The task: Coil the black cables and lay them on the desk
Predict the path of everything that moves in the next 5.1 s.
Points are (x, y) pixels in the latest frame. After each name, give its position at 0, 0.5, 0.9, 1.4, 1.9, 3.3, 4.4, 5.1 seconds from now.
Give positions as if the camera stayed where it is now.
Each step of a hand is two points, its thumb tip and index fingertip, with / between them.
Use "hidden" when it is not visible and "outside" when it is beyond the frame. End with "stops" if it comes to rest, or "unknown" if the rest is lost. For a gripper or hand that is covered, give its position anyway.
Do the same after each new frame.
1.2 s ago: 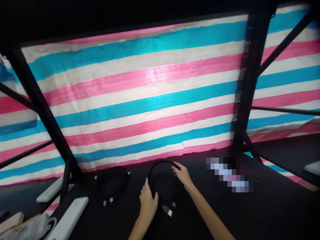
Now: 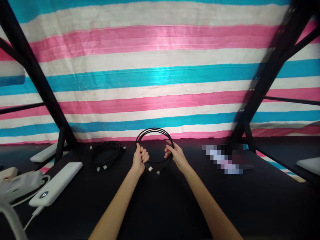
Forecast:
coiled black cable: (155, 146) (155, 146) (156, 151) (162, 151) (158, 163) (160, 152) stops
thin black cable bundle: (107, 151) (107, 151) (107, 151) (107, 151) (107, 151) (107, 151) (107, 151) (83, 137)
left hand: (138, 141)/(140, 154) (145, 144)/(145, 149) (146, 147)/(147, 148) (154, 150)/(150, 156) (146, 144)/(148, 144) (151, 154)/(146, 143) (133, 151)/(132, 144) (73, 143)/(83, 145)
right hand: (166, 145)/(166, 142) (166, 148)/(164, 146) (168, 149)/(167, 147) (175, 141)/(174, 147) (169, 142)/(166, 142) unknown

